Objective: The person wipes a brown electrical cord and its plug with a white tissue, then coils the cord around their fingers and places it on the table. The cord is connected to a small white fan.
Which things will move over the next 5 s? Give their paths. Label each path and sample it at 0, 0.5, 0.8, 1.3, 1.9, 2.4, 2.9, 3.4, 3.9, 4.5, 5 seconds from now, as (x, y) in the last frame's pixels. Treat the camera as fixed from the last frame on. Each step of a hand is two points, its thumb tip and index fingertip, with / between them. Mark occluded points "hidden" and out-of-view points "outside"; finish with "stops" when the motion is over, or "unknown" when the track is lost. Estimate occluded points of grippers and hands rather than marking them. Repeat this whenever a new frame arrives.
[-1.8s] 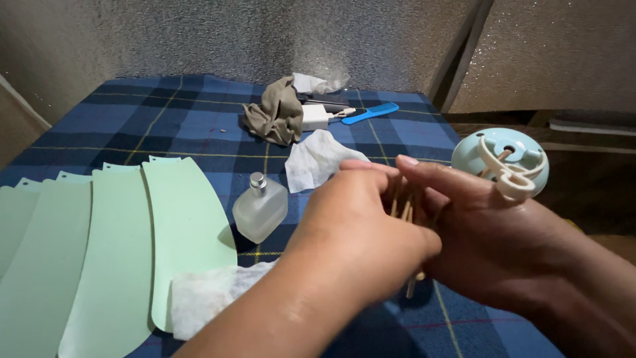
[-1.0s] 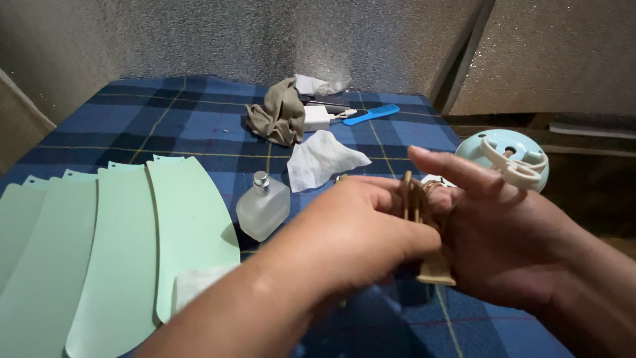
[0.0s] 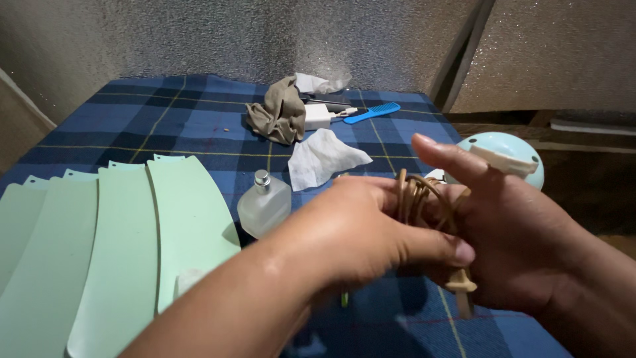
brown electrical cord with plug: (424, 204) (408, 186) (424, 203) (411, 188) (418, 186) (412, 182) (409, 193) (417, 206) (431, 207) (424, 216) (413, 227)
left hand: (475, 260)/(462, 238) (437, 228)/(418, 228) (454, 280)/(412, 199) (423, 235)/(394, 193) (404, 226)/(388, 182) (400, 220)/(392, 206) (400, 234)/(387, 219) (418, 230)/(404, 199) (404, 218)/(404, 215) (405, 238)/(408, 227) (394, 249)/(396, 242)
right hand: (427, 145)/(389, 219) (401, 159)/(355, 165) (414, 166)/(386, 164) (418, 162)/(401, 164) (431, 159)/(418, 169) (419, 188)/(379, 162) (422, 144)/(366, 166) (404, 152)/(374, 161) (414, 198)/(376, 170) (424, 163)/(365, 189) (437, 142)/(346, 204)

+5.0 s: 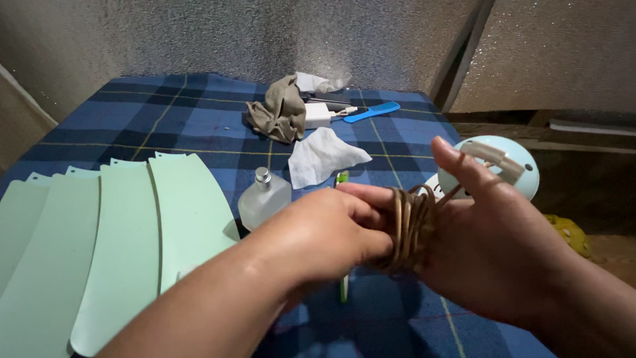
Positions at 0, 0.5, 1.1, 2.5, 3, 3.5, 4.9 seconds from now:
brown electrical cord with plug: (412, 227) (421, 215) (419, 211) (428, 197) (432, 183) (399, 175) (407, 179)
left hand: (393, 249)/(395, 242) (407, 234)/(401, 223) (403, 215)/(398, 222) (419, 228)/(407, 222) (430, 235)/(418, 194) (400, 199)/(382, 194) (401, 204)/(379, 204)
right hand: (436, 142)/(345, 203) (402, 182)/(367, 182) (409, 213)/(356, 183) (412, 190)/(379, 180) (419, 195)/(393, 197) (433, 206)/(411, 201) (412, 228)/(399, 197)

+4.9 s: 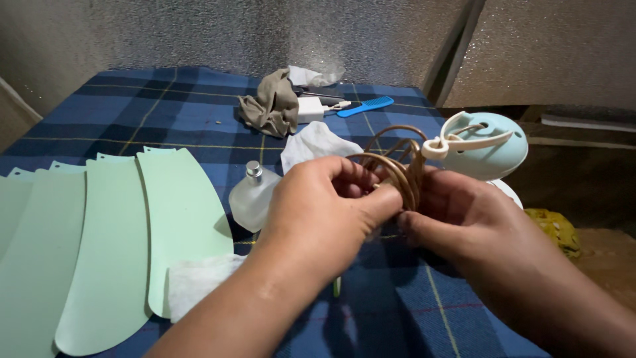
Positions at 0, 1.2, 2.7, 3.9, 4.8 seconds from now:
brown electrical cord with plug: (399, 172) (400, 180) (411, 185) (426, 179) (424, 194)
left hand: (393, 196)/(371, 197) (399, 202)/(380, 202) (393, 192)/(381, 206) (363, 198)/(386, 212) (312, 158)/(316, 183)
right hand: (405, 221)/(392, 191) (402, 223)/(401, 185) (415, 217)/(403, 187) (446, 176)/(433, 181) (421, 197)/(411, 179)

